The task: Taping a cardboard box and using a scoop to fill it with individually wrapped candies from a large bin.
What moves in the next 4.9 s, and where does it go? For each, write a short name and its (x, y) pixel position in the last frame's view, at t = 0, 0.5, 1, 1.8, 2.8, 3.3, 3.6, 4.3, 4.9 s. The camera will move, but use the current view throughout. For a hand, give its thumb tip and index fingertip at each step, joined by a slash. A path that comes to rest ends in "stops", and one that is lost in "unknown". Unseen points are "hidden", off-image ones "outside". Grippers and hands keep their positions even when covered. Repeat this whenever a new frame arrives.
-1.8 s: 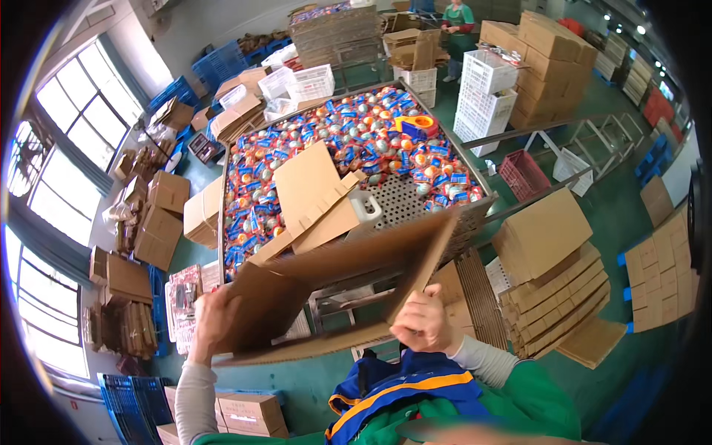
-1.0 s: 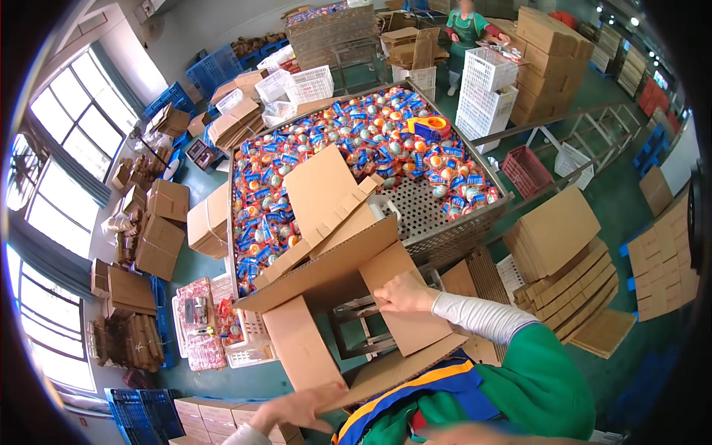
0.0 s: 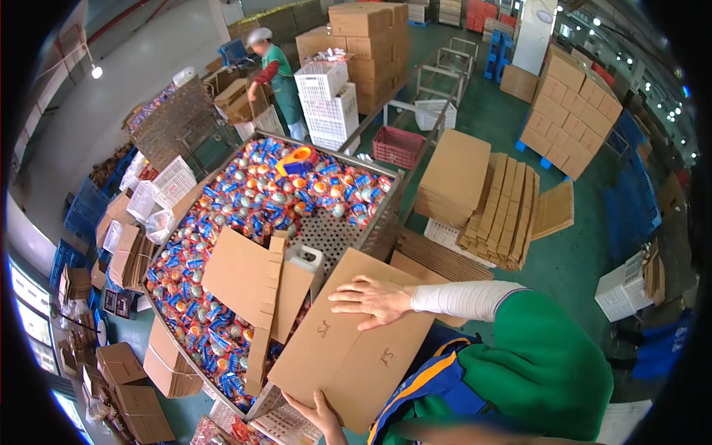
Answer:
brown cardboard box: (354, 339) (366, 336) (367, 347) (371, 346) (359, 335) (359, 335) (359, 335) (365, 341) (369, 338)
blue and orange tape dispenser: (296, 162) (296, 162) (296, 162) (292, 162) (343, 334) (327, 348) (293, 383) (356, 267) (400, 229)
left hand: (316, 392)/(284, 389) (322, 391)/(297, 387) (326, 392)/(301, 390) (329, 392)/(308, 392) (335, 362)/(336, 355) (298, 399)/(311, 395) (300, 414)/(313, 417) (318, 361)/(290, 354) (346, 347)/(308, 339)
right hand: (362, 328)/(337, 307) (355, 245)/(350, 232) (303, 247)/(302, 245) (312, 166)/(308, 159) (365, 286)/(374, 294) (364, 298)/(374, 299) (341, 335)/(353, 328) (400, 230)/(407, 229) (416, 238)/(420, 229)

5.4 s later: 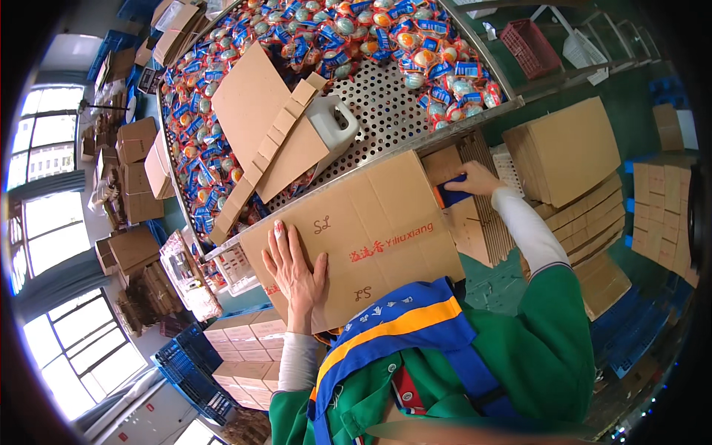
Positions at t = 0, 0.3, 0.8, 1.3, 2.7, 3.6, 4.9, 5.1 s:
brown cardboard box: (354, 245) (355, 243) (348, 243) (346, 249) (438, 303) (347, 261) stops
blue and orange tape dispenser: (454, 191) (449, 184) (465, 46) outside stops
flat cardboard sheet: (265, 122) (265, 122) (265, 122) (265, 122) (265, 122) (265, 122) (350, 244) (348, 246)
slotted cardboard divider: (267, 154) (267, 154) (267, 154) (267, 154) (267, 154) (269, 158) (119, 286) (130, 253)
left hand: (321, 256)/(290, 228) (323, 254)/(290, 227) (293, 269)/(258, 248) (297, 273)/(261, 253) (268, 297)/(303, 282) (263, 175)/(240, 152) (150, 293)/(136, 267) (192, 287)/(170, 260)
right hand: (452, 188)/(462, 179) (439, 187)/(450, 182) (472, 53)/(480, 54) (390, 1)/outside (562, 372)/(566, 342) (358, 143)/(365, 138) (365, 205)/(369, 191) (377, 202)/(389, 179)

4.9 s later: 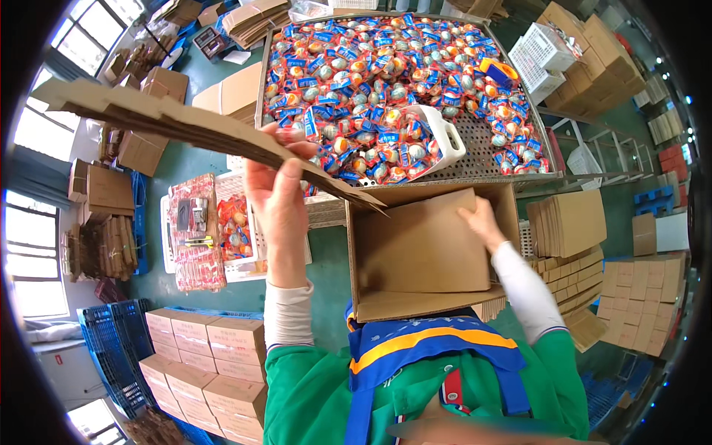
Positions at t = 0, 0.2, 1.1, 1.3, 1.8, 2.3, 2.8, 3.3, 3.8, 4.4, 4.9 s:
slotted cardboard divider: (217, 133) (277, 109) (411, 258) (408, 256) (419, 260) (419, 260) (419, 260) (419, 260) hidden hidden hidden
white plastic jug scoop: (425, 141) (425, 141) (425, 141) (425, 141) (425, 141) (423, 150) (424, 139) (516, 166) (442, 242) (509, 131) (444, 126)
left hand: (296, 163)/(276, 127) (375, 185)/(354, 145) (386, 223)/(376, 217) (375, 220)/(359, 214) (456, 188)/(453, 164) (387, 165)/(381, 122) (391, 155)/(384, 122) (474, 166)/(484, 113) (414, 249)/(399, 221) (446, 227)/(440, 213) (318, 113)/(305, 93)
right hand: (458, 210)/(459, 202) (463, 212)/(472, 199) (454, 238)/(462, 220) (441, 246)/(442, 223) (474, 140)/(470, 135) (446, 152)/(443, 151) (450, 142)/(442, 137) (548, 176)/(545, 167) (466, 248)/(460, 241) (548, 132)/(542, 122) (468, 138)/(468, 134)

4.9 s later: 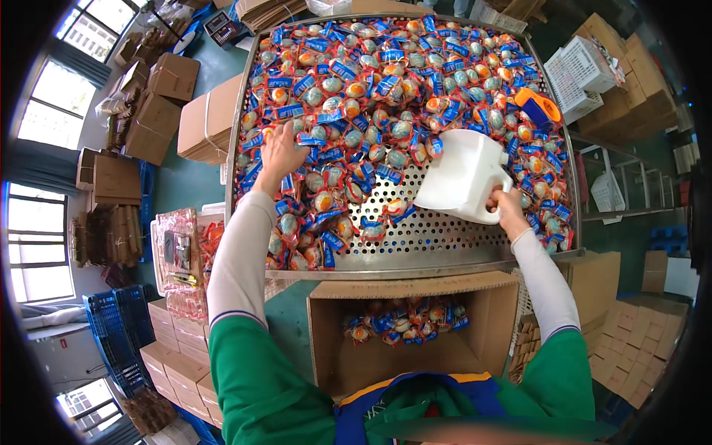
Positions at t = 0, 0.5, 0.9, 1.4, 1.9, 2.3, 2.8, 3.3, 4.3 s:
white plastic jug scoop: (465, 176) (436, 159) (423, 158) (488, 197) (414, 200) (433, 180) (437, 176) stops
handful of wrapped candies: hidden hidden hidden hidden hidden hidden (353, 173) (374, 323) (356, 288)
handful of wrapped candies: hidden hidden hidden hidden hidden hidden (386, 171) (440, 281) hidden
left hand: (309, 150)/(294, 122) (337, 151)/(321, 118) (361, 156)/(339, 134) (355, 224)/(351, 171) (346, 217)/(332, 172) (366, 203)/(341, 174) (360, 182)/(351, 172) (369, 337)/(371, 312) (362, 299)/(358, 288)
right hand: (492, 194)/(492, 188) (467, 162)/(464, 160) (453, 159)/(451, 156) (518, 192)/(514, 188) (442, 200)/(439, 197) (452, 160)/(447, 138) (388, 186)/(388, 165) (458, 279)/(444, 249) (371, 288)/(370, 280)

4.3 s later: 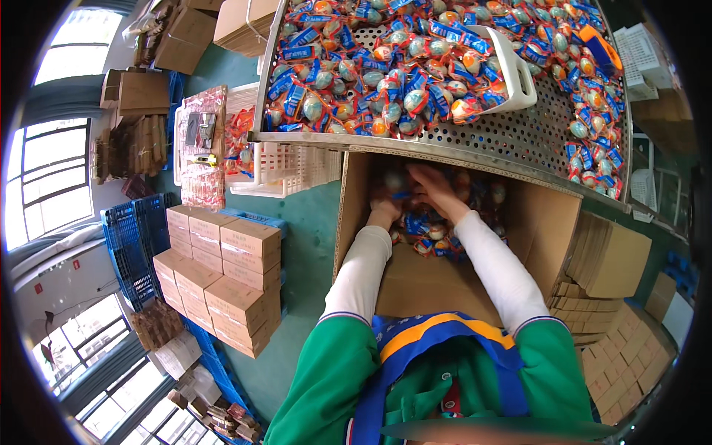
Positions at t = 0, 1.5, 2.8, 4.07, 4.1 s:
left hand: (396, 200)/(394, 188) (419, 199)/(412, 169) (446, 196)/(442, 181) (454, 226)/(467, 209) (454, 225)/(466, 209)
right hand: (412, 180)/(412, 174) (443, 210)/(444, 194) (475, 202)/(481, 199) (484, 211)/(506, 195) (485, 211)/(506, 196)

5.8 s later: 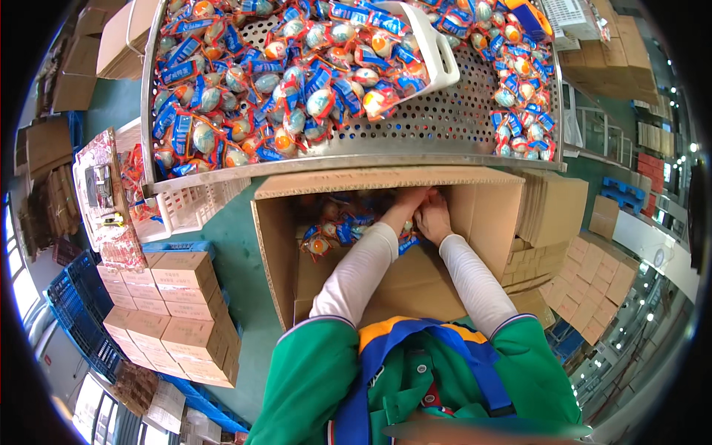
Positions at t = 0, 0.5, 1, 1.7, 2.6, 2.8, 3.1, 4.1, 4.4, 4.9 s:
left hand: (433, 181)/(428, 176) (397, 249)/(390, 231) (382, 219)/(372, 197) (325, 218)/(312, 210) (308, 211)/(308, 200) (322, 217)/(322, 202) (332, 220)/(326, 197) (337, 209)/(329, 194) (351, 220)/(338, 209) (355, 231)/(340, 223)
right hand: (414, 207)/(418, 191) (417, 194)/(421, 182) (405, 233)/(400, 218) (363, 210)/(360, 191) (346, 205)/(334, 188) (347, 196)/(336, 183) (355, 216)/(354, 200) (350, 244)/(351, 220) (379, 234)/(376, 212) (385, 218)/(391, 202)

